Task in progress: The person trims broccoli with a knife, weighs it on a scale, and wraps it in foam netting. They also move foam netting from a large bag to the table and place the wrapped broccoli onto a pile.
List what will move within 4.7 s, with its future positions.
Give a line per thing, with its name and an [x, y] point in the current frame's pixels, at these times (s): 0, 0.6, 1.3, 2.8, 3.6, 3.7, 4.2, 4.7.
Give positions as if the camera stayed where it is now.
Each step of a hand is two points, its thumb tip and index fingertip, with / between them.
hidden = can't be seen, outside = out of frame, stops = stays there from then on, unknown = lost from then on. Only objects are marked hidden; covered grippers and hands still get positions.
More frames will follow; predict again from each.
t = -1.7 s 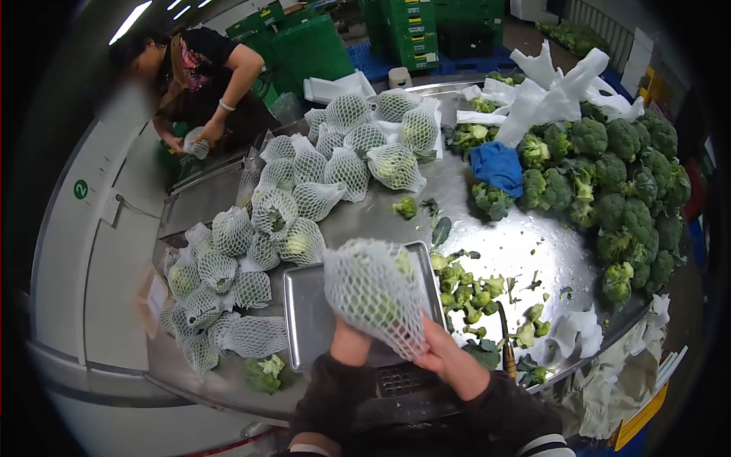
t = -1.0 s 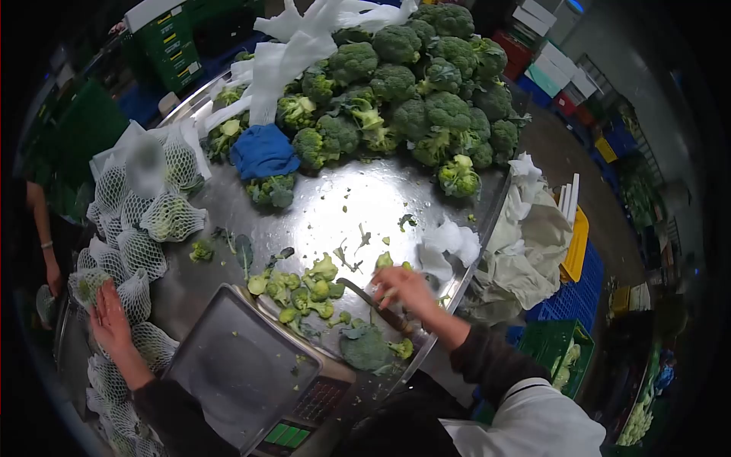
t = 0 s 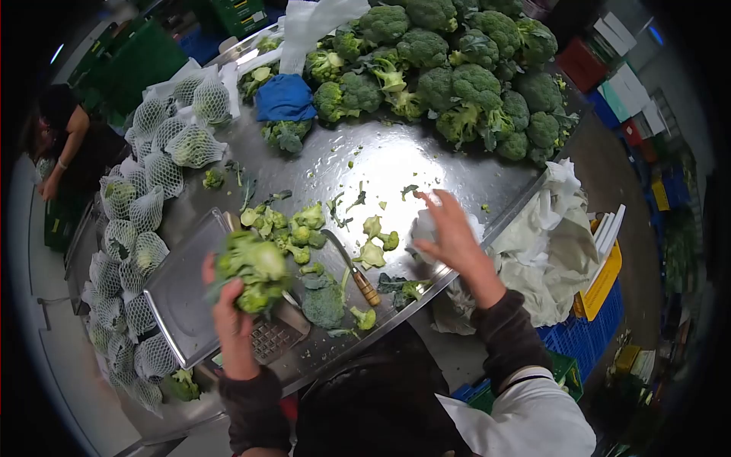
broccoli head: [251, 271] [192, 302] [192, 302] [192, 302] [238, 368] [241, 371] [168, 280] [114, 197]
white foam net sleeve: [432, 234] [351, 268] [310, 328] [245, 344] [234, 368] [241, 365] [169, 282] [116, 190]
left hand: [239, 281]/[222, 250] [304, 308]/[261, 265] [300, 308]/[300, 292] [231, 355]/[237, 351] [196, 361]/[212, 343] [204, 358]/[220, 339] [155, 304]/[157, 280] [97, 220]/[110, 207]
right hand: [422, 242]/[424, 197] [360, 273]/[349, 256] [324, 296]/[314, 252] [216, 325]/[212, 327] [218, 339]/[217, 349] [229, 321]/[219, 334] [234, 343]/[235, 347] [322, 223]/[320, 229]

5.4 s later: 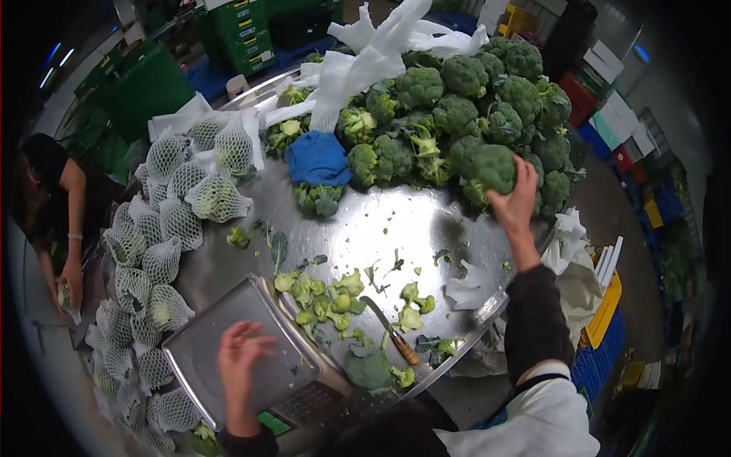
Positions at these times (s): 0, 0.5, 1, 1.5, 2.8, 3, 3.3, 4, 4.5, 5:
broccoli head: [490, 171] [306, 357] [236, 376] [236, 376] [236, 376] [236, 376] [236, 376] [295, 426] [321, 407] [302, 349]
white foam net sleeve: [466, 286] [466, 286] [445, 316] [389, 358] [368, 376] [344, 423] [312, 400] [319, 422] [326, 401] [311, 345]
left hand: [258, 348]/[247, 321] [321, 391]/[281, 348] [284, 389]/[226, 370] [352, 365]/[349, 357] [312, 409]/[311, 403] [266, 420]/[277, 413] [284, 424]/[281, 420] [231, 425]/[260, 419] [260, 407]/[272, 415] [212, 402]/[197, 366]
right hand: [490, 193]/[514, 159] [390, 356]/[385, 304] [450, 304]/[453, 288] [405, 343]/[399, 329] [347, 364]/[331, 376] [329, 420]/[324, 428] [290, 416]/[280, 409] outside/[302, 452] [313, 404]/[310, 407] [305, 362]/[279, 358]

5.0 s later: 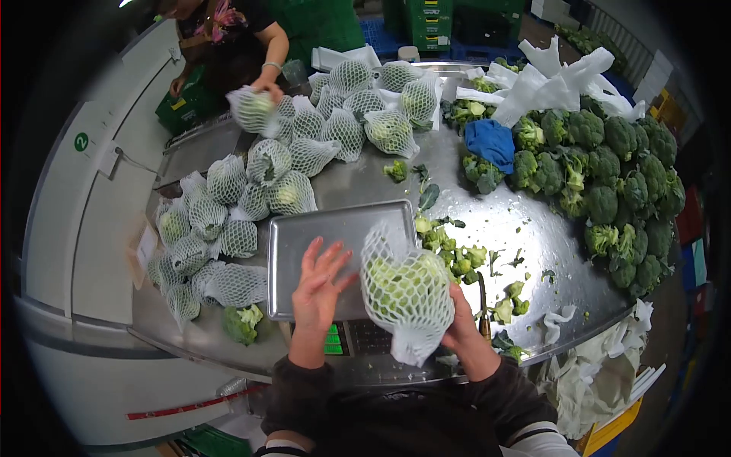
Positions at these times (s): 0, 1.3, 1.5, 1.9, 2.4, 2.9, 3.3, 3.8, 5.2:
broccoli head: [405, 288] [285, 103] stops
white foam net sleeve: [405, 294] [285, 103] stops
broccoli head with long stalk: [628, 244] [628, 244] [633, 240] [592, 270] [366, 259] [337, 267] [340, 262] [415, 305] [460, 283]
curved knife with wooden handle: [483, 308] [483, 308] [483, 308] [483, 308] [483, 308] [485, 308] [496, 310] [455, 324] [528, 317]
left hand: [328, 276]/[327, 242] [254, 187]/[271, 177] [255, 215]/[268, 204] [503, 283]/[493, 257] [371, 275]/[343, 240] [280, 270]/[261, 253] [349, 284]/[319, 238] [417, 303]/[416, 283] [474, 313]/[469, 258]
right hand: [439, 283]/[411, 272] [629, 237]/[644, 231] [622, 242]/[634, 227] [601, 289]/[612, 272] [521, 312]/[524, 303] [486, 326]/[494, 311] [485, 329]/[494, 325] [460, 339]/[467, 331] [527, 327]/[527, 327]

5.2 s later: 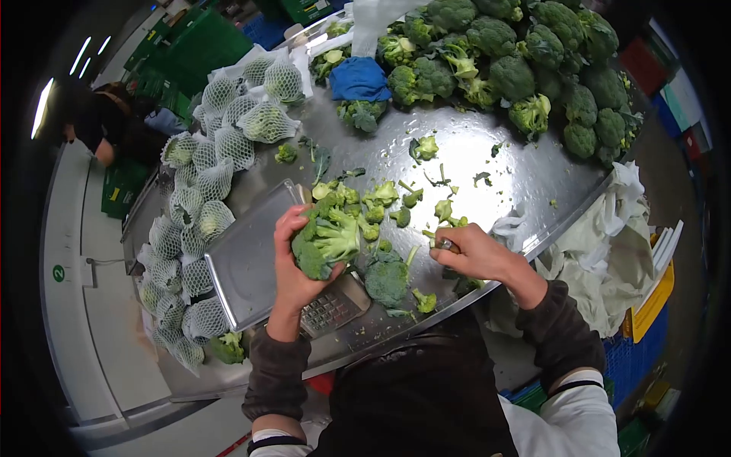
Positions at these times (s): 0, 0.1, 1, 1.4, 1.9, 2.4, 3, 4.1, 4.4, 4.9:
broccoli head with long stalk: [327, 241] [338, 241] [340, 232] [327, 213] [253, 284] [256, 284] [245, 272] [240, 279] stops
dark green broccoli head: [386, 278] [386, 278] [386, 278] [386, 278] [380, 283] [302, 253] [274, 259] [269, 265] stops
white foam net sleeve: [508, 230] [508, 230] [508, 230] [508, 230] [508, 230] [508, 230] [508, 230] [365, 290] [372, 297] [365, 296]
curved knife with wooden handle: [439, 242] [426, 247] [416, 237] [447, 209] [414, 230] stops
left hand: [347, 266]/[304, 217] [353, 264]/[316, 224] [358, 257]/[330, 202] [348, 220]/[304, 185] [256, 291]/[233, 261] [263, 301]/[247, 267] [258, 298]/[229, 259] [351, 277]/[347, 272] [349, 297]/[346, 286] [322, 300]/[328, 280]
right hand: [437, 255]/[446, 253] [434, 263]/[443, 259] [437, 242]/[443, 234] [454, 224]/[463, 215] [386, 309]/[386, 261] [292, 274]/[313, 225] [284, 273]/[300, 238] [360, 306]/[352, 265] [348, 279]/[343, 266] [323, 303]/[309, 279]

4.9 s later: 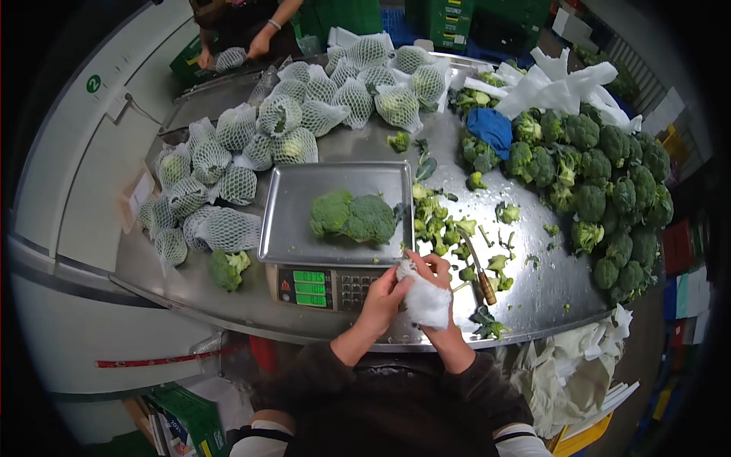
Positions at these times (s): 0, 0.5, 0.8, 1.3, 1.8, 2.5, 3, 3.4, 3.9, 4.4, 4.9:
broccoli head with long stalk: [331, 214] [331, 214] [331, 214] [331, 214] [317, 264] [344, 207] [333, 150] [329, 76] [196, 95] stops
dark green broccoli head: [370, 219] [370, 219] [370, 219] [370, 219] [362, 268] [366, 209] [352, 151] [341, 78] [202, 91] stops
white foam net sleeve: [425, 297] [360, 313] [367, 287] [346, 235] [342, 263] [356, 213] [341, 154] [333, 78] [199, 93] stops
curved knife with wooden handle: [479, 270] [479, 270] [479, 270] [479, 270] [479, 270] [479, 270] [479, 270] [479, 270] [479, 269] [501, 265] [520, 280]
left hand: [407, 279]/[413, 266] [336, 256]/[355, 262] [335, 282]/[339, 277] [309, 208]/[322, 204] [299, 235]/[320, 232] [302, 239]/[304, 230] [327, 182]/[314, 163] [324, 84]/[309, 83] [301, 191]/[296, 163] [418, 227]/[405, 193] [326, 247]/[302, 231]
right hand: [408, 283]/[412, 255] [383, 295]/[365, 293] [399, 260]/[385, 257] [391, 207]/[388, 214] [398, 238]/[381, 243] [418, 217]/[419, 206] [375, 173]/[388, 151] [437, 227]/[440, 216] [483, 295]/[498, 280] [497, 288]/[487, 293] [514, 307]/[503, 305]

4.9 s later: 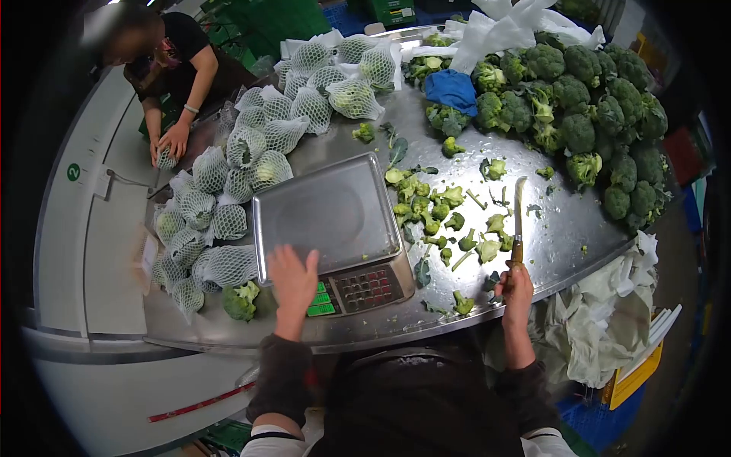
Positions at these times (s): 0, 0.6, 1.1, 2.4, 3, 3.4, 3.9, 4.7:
curved knife with wooden handle: [517, 236] [523, 234] [507, 217] [426, 216] [458, 246] stops
heap of broccoli trimmings: [428, 208] [428, 208] [428, 208] [491, 216] [503, 217] stops
left hand: [313, 257]/[289, 248] [357, 247]/[335, 219] [403, 269]/[397, 240] [353, 287]/[354, 277] [371, 280]/[356, 256] [398, 246]/[379, 214] [410, 248]/[419, 226] [475, 267]/[472, 241]
right hand: [517, 267]/[506, 268] [525, 267]/[515, 270] [507, 246]/[498, 249] [425, 226]/[434, 231] [453, 261]/[461, 267] [456, 262]/[461, 269] [460, 257]/[472, 236] [559, 228]/[567, 213]

